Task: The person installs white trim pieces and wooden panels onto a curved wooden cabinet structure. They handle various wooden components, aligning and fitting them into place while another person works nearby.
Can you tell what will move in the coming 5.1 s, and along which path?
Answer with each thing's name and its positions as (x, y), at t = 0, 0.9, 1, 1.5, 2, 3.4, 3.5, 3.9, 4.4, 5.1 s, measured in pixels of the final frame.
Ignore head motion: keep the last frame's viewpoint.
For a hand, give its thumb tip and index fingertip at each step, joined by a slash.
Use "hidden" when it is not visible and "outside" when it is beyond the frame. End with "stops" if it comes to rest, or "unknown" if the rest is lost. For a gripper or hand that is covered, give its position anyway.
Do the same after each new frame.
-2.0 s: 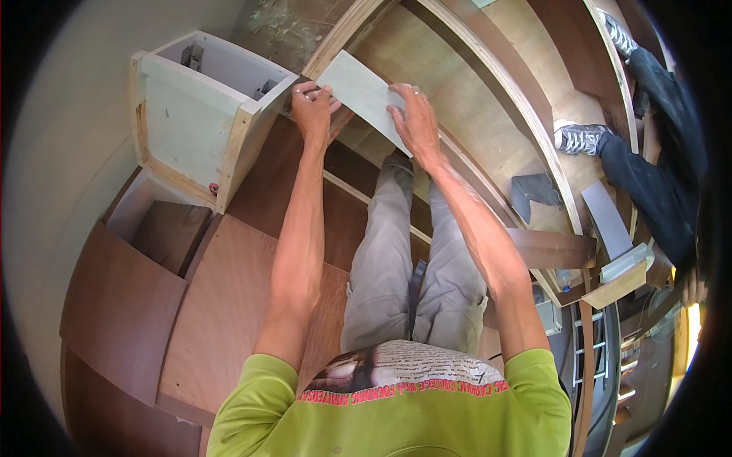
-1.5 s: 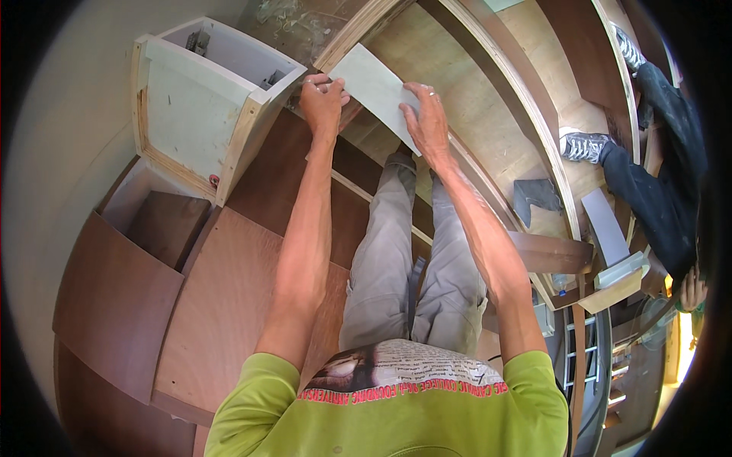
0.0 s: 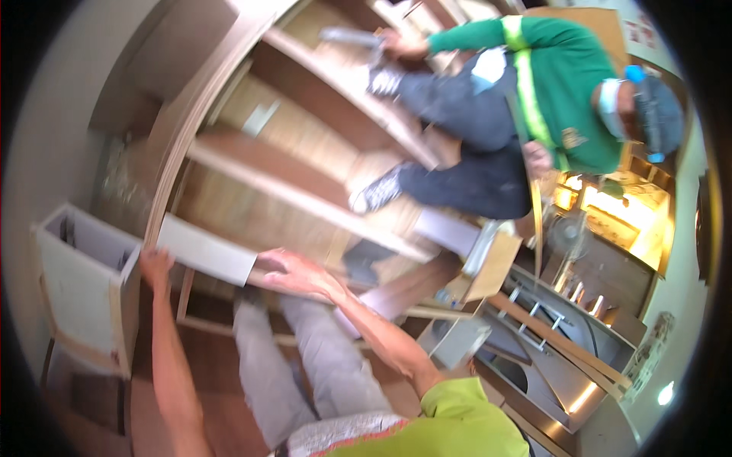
right hand: (270, 275)/(264, 252) (288, 283)/(293, 256) (300, 312)/(302, 289) (302, 334)/(304, 312) (301, 334)/(300, 314) (303, 331)/(303, 312) (303, 330)/(303, 310) (304, 320)/(299, 308) (254, 259)/(259, 260) (256, 256)/(259, 259)

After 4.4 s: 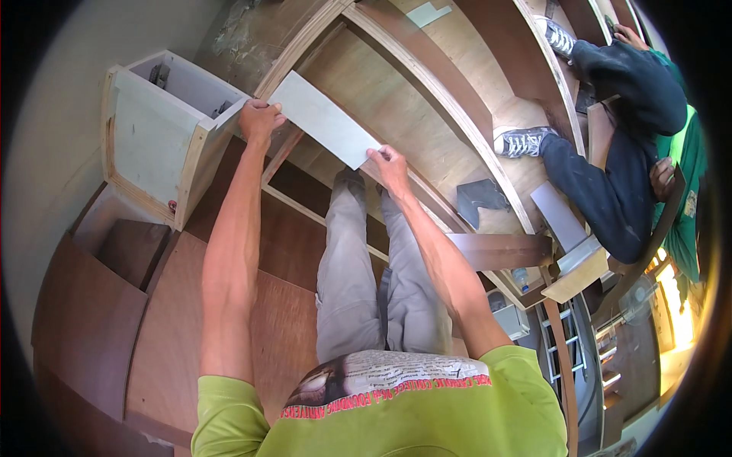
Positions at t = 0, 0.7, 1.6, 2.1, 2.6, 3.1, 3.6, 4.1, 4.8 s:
right hand: (370, 151)/(373, 155) (374, 149)/(375, 154) (356, 162)/(387, 142) (353, 167)/(388, 141) (356, 165)/(386, 143) (356, 167)/(383, 147) (333, 179)/(347, 166) (367, 188)/(367, 187) (353, 159)/(346, 161)

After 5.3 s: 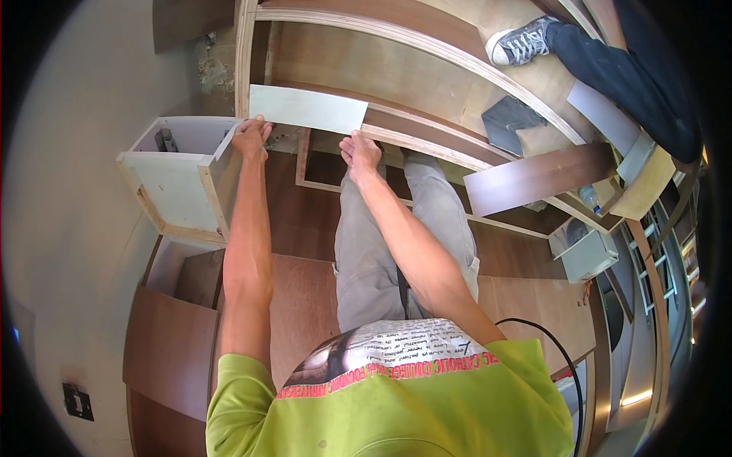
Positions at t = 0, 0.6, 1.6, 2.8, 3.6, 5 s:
white rectangular laminate piece: (308, 110) (307, 110) (379, 67) stops
left hand: (261, 117)/(256, 120) (260, 118)/(256, 120) (294, 147)/(295, 146) (305, 139)/(305, 134) (335, 147)/(336, 138) (322, 135)/(325, 128)
right hand: (356, 131)/(353, 135) (356, 132)/(352, 135) (404, 134)/(406, 127) (453, 201)/(455, 187) (455, 220)/(454, 208) (459, 198)/(457, 189)

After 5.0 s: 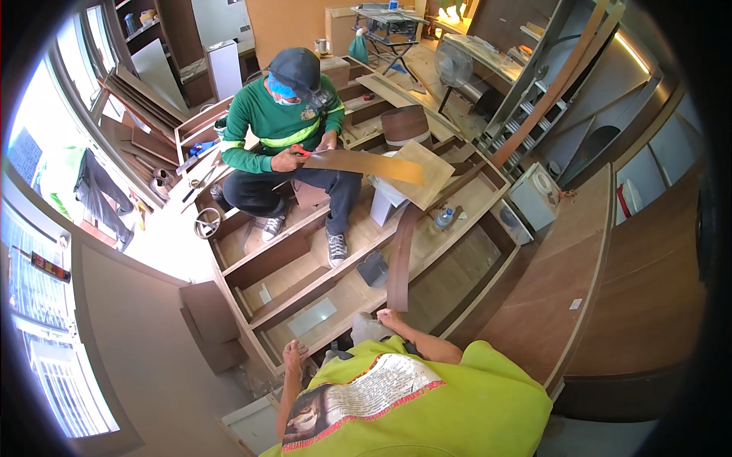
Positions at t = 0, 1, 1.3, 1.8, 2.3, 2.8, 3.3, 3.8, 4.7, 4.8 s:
left hand: (295, 341)/(298, 342) (305, 356)/(309, 359) (304, 351)/(308, 353) (308, 353)/(312, 354) (304, 355)/(308, 355) (297, 352)/(300, 353) (301, 348)/(303, 351) (303, 352)/(306, 356) stops

